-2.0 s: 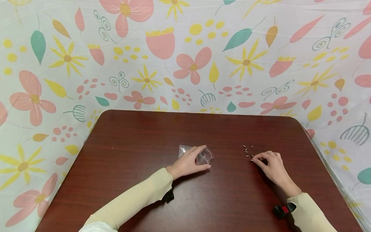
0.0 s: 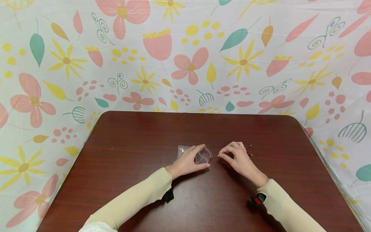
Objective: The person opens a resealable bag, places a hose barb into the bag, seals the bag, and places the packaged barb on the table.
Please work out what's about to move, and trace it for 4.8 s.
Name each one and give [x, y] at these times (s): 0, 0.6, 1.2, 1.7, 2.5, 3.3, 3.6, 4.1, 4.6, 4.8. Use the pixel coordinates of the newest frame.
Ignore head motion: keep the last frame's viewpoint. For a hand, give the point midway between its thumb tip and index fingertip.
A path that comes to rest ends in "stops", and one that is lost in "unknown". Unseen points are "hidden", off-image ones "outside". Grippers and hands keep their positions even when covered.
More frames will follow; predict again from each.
small metal hose barb: [219, 156] [212, 155] [210, 155] hidden hidden hidden hidden hidden hidden hidden
right hand: [225, 156] [218, 154] [217, 154] [217, 154] [232, 155] [249, 156] [255, 156] stops

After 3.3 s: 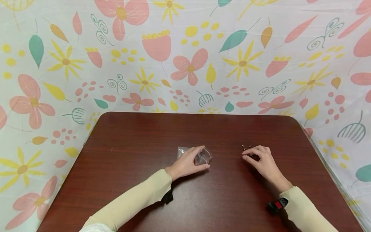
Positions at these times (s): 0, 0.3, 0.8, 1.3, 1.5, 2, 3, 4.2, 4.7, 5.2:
small metal hose barb: [251, 155] [251, 155] [251, 155] [251, 155] [251, 155] [251, 155] [243, 153] [217, 154] [210, 155] hidden
right hand: [249, 156] [255, 156] [257, 156] [257, 156] [257, 155] [257, 154] [251, 153] [225, 154] [217, 155] [215, 156]

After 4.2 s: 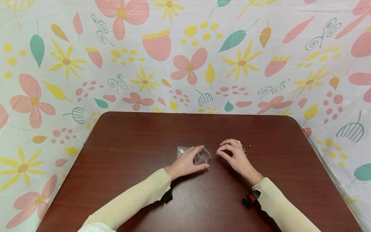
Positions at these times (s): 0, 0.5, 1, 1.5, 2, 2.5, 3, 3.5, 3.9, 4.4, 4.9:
right hand: [224, 153] [216, 155] [215, 156] [223, 151] [236, 147] [248, 147] [256, 145] stops

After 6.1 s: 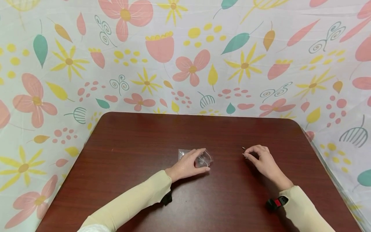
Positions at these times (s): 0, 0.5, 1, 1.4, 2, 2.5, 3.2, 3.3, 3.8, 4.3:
small metal hose barb: [243, 154] [235, 156] [229, 158] [223, 157] [215, 157] [211, 159] [210, 158] hidden hidden hidden
right hand: [250, 155] [242, 158] [236, 158] [231, 158] [222, 158] [218, 160] [217, 159] [217, 159] [221, 158] [233, 158]

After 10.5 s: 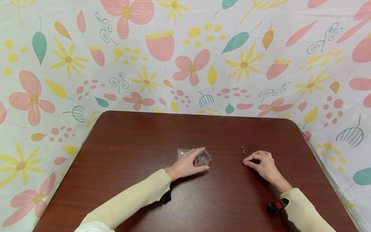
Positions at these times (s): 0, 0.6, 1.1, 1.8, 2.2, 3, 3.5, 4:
small metal hose barb: [243, 162] [240, 164] [234, 164] [223, 160] [217, 157] [209, 156] stops
right hand: [250, 163] [247, 165] [241, 164] [230, 161] [223, 158] [215, 157] stops

